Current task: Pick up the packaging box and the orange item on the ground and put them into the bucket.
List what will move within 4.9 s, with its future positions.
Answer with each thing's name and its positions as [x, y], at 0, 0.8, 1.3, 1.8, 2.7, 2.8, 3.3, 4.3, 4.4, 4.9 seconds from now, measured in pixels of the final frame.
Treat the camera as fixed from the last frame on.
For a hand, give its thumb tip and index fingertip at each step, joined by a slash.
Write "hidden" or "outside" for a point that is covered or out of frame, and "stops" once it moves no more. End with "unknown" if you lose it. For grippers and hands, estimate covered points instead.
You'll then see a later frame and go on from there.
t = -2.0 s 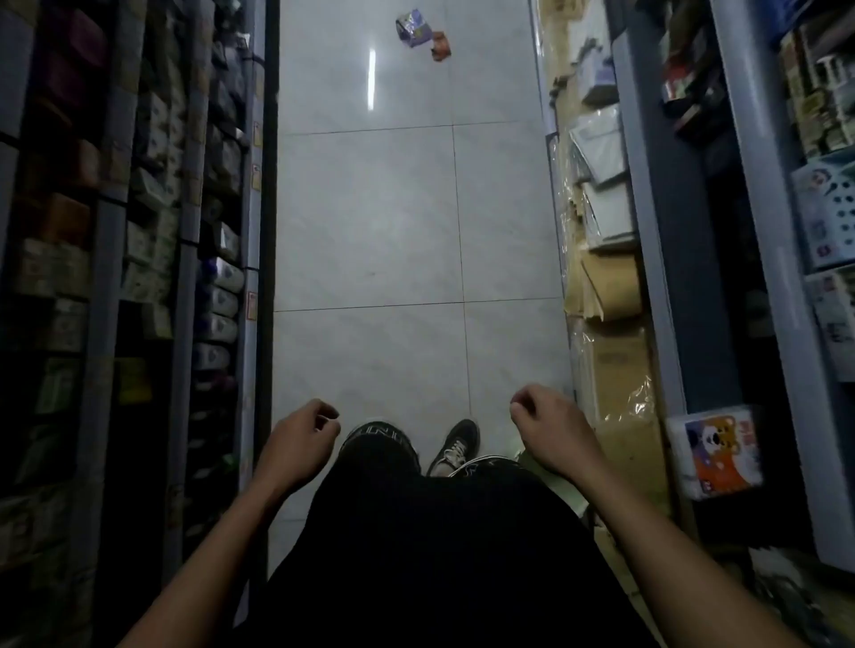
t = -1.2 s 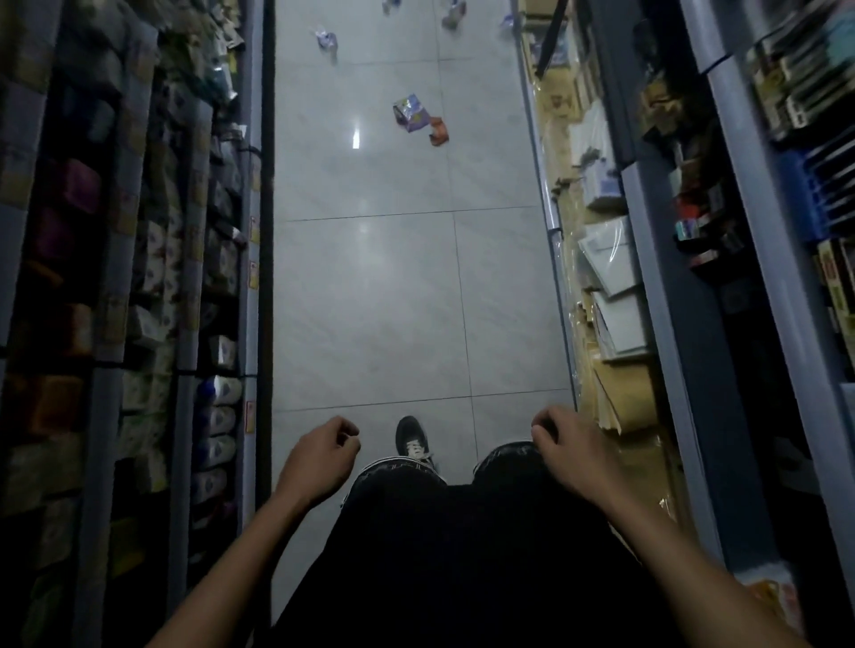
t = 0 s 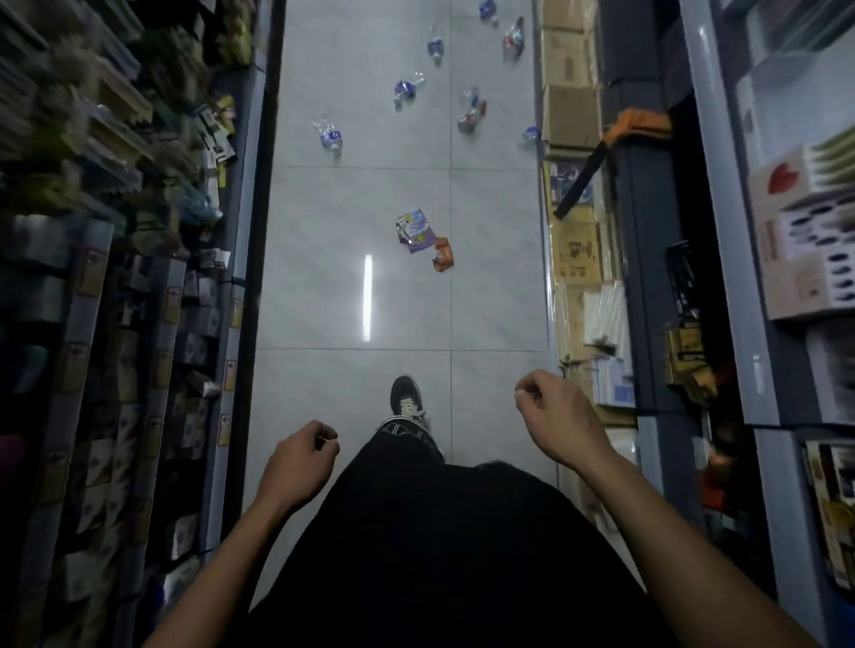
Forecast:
purple snack package: [415, 231] [415, 231] [415, 231] [415, 231] [418, 232] [420, 229] [426, 122] outside outside [468, 99]
orange wrapper: [442, 254] [442, 254] [442, 254] [442, 254] [444, 247] [450, 241] [460, 138] [497, 30] [494, 54] [447, 244]
left hand: [332, 440]/[336, 438] [403, 137]/[405, 144] [359, 83]/[361, 91] [403, 119]/[403, 124] [418, 230]/[414, 221] [421, 226]/[415, 221] [435, 110]/[418, 118] outside outside [460, 99]/[466, 77]
right hand: [520, 391]/[518, 396] [567, 150]/[564, 156] [503, 34]/[502, 43] [462, 135]/[462, 139] [447, 251]/[452, 252] [450, 245]/[455, 246] [467, 143]/[471, 147] [498, 47]/[502, 49] [492, 70]/[496, 71] [425, 255]/[418, 260]

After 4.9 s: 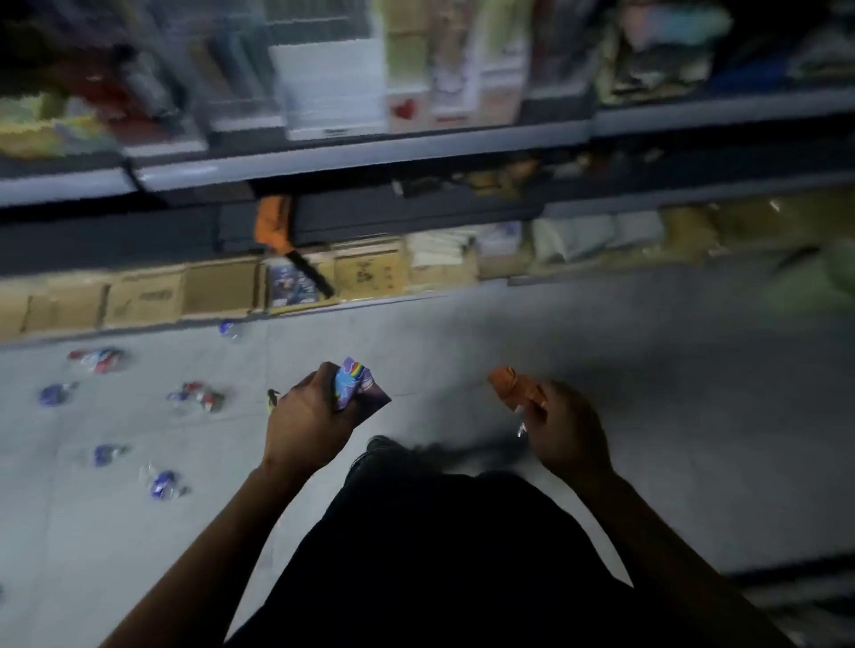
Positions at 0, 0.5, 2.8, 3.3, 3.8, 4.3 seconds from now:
purple snack package: [359, 387] [666, 439] hidden hidden outside outside
orange wrapper: [516, 390] [700, 572] hidden hidden outside [849, 299]
left hand: [372, 396]/[349, 391] [651, 439]/[645, 423] unknown
right hand: [534, 411]/[543, 418] [734, 607]/[732, 623] unknown

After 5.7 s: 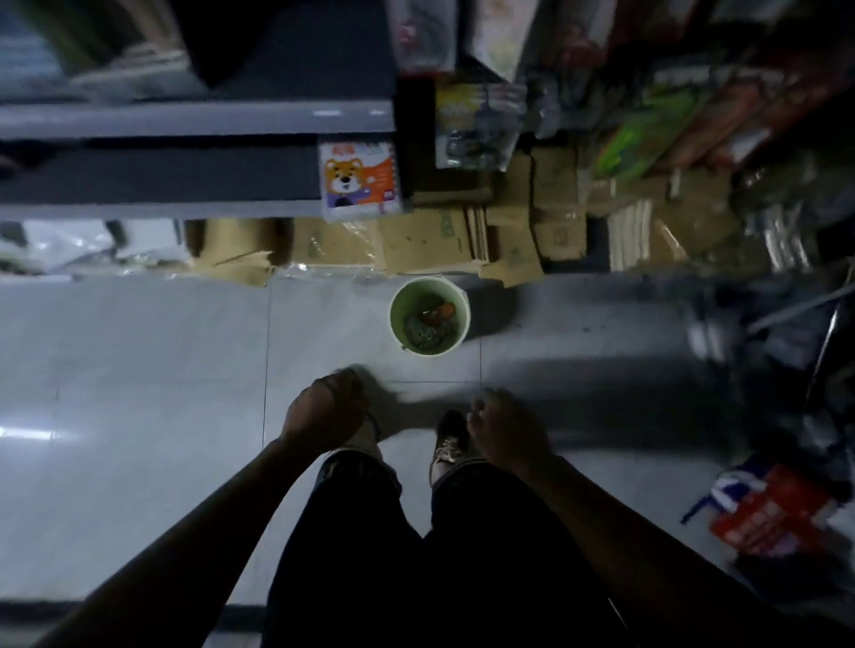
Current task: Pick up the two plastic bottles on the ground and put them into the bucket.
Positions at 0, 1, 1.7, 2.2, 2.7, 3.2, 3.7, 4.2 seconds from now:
left hand: [364, 394]/[356, 390] outside outside outside outside outside outside outside
right hand: [472, 413]/[478, 415] [401, 639]/[407, 628] [309, 543]/[318, 533] [96, 568]/[109, 561] outside outside outside outside

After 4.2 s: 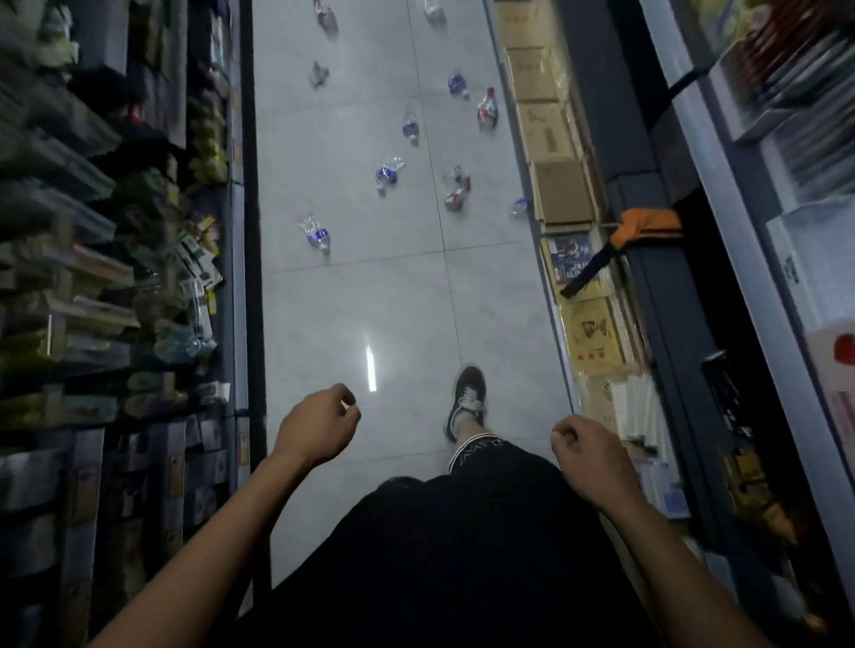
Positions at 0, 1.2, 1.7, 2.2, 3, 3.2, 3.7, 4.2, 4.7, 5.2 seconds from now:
clear bottle with blue label: [315, 234] [315, 234] [315, 234] [315, 234] [327, 213] [327, 180] [292, 39] outside [286, 13] [396, 116]
crushed clear bottle with blue label: [387, 174] [387, 174] [387, 174] [387, 174] [371, 166] [370, 143] [356, 29] outside [377, 60] [379, 224]
left hand: [352, 404]/[353, 403] [288, 61]/[291, 73] [293, 42]/[296, 53] [327, 189]/[319, 194] [335, 208]/[315, 213] [332, 171]/[315, 177] [291, 31]/[275, 34] outside outside [362, 94]/[398, 94]
right hand: [556, 436]/[555, 442] [448, 46]/[449, 50] [389, 22]/[392, 30] [369, 159]/[375, 163] [367, 177]/[378, 170] [367, 153]/[375, 142] [364, 33]/[367, 33] outside [362, 79]/[378, 75] [342, 225]/[365, 235]

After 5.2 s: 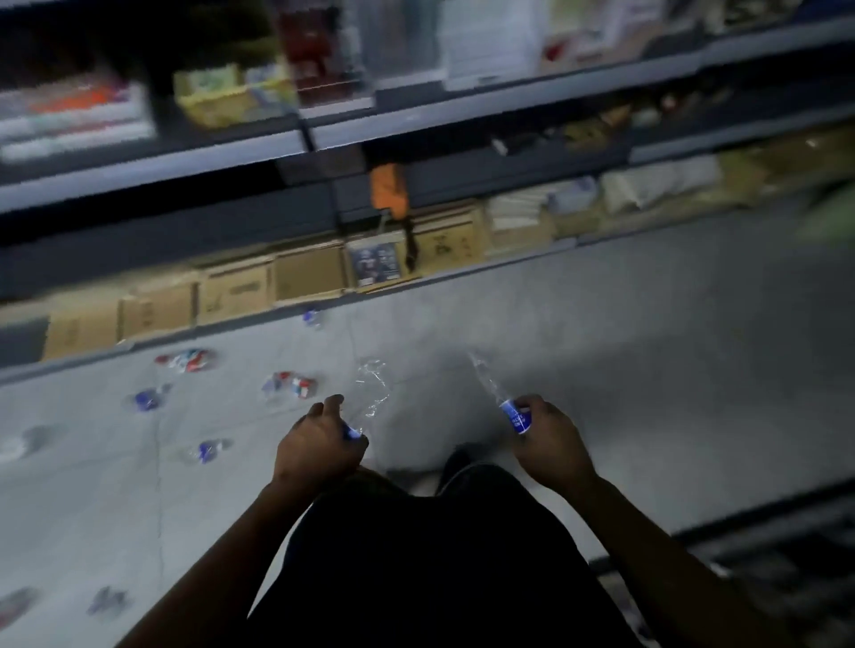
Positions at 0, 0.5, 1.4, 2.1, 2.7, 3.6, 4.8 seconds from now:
clear bottle with blue label: [366, 398] [473, 366] [577, 362] [747, 276] outside outside outside
crushed clear bottle with blue label: [502, 397] [606, 472] [704, 494] outside outside outside outside
left hand: [357, 435]/[341, 396] [472, 388]/[474, 349] [596, 379]/[598, 343] [803, 263]/[798, 240] outside outside outside
right hand: [512, 437]/[514, 411] [593, 512]/[610, 496] [691, 517]/[712, 513] outside outside outside outside

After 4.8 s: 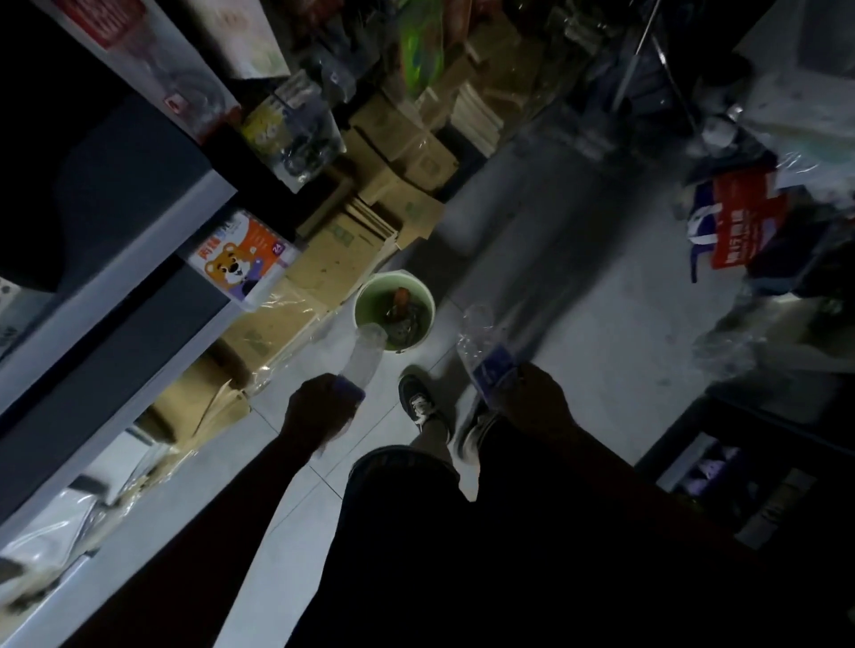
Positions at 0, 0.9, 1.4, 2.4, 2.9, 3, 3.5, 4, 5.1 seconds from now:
clear bottle with blue label: [358, 366] [397, 314] [397, 314] hidden hidden hidden hidden hidden hidden
crushed clear bottle with blue label: [486, 355] [403, 301] [403, 301] hidden hidden hidden hidden hidden hidden
left hand: [363, 397]/[352, 400] [390, 339]/[385, 338] [408, 365]/[401, 369] outside outside outside outside outside outside
right hand: [498, 384]/[504, 381] [440, 343]/[448, 347] [475, 339]/[479, 335] [465, 495]/[450, 474] [406, 521]/[393, 508] [389, 552]/[377, 538] outside outside outside

